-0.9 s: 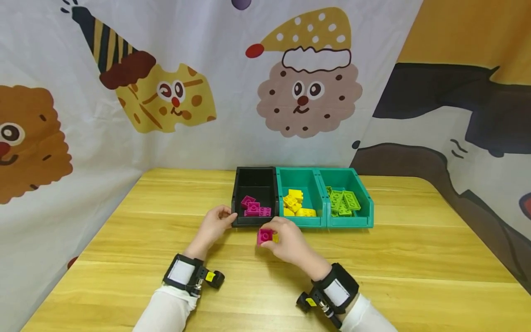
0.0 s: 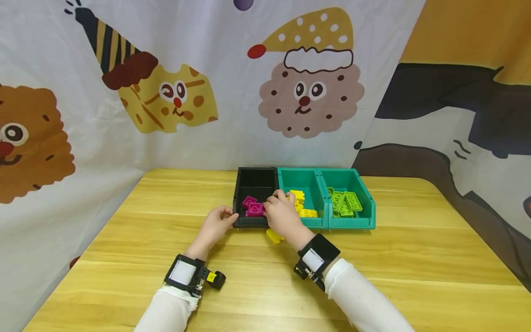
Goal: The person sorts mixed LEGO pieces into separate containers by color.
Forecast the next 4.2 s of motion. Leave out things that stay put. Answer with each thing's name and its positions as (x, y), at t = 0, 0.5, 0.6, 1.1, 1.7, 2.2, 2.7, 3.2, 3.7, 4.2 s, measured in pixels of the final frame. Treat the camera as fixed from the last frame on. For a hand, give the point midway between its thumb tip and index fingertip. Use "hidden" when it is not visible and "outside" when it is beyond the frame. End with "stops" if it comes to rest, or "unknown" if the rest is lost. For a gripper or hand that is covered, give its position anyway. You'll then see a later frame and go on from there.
yellow LEGO brick: (275, 236) (275, 236) (275, 236) (275, 236) (275, 236) (273, 235) (274, 236) (272, 240) (300, 203) (298, 203)
right hand: (266, 211) (268, 209) (268, 204) (275, 223) (285, 239) (280, 246) (280, 242) (280, 244) (307, 208) (304, 210)

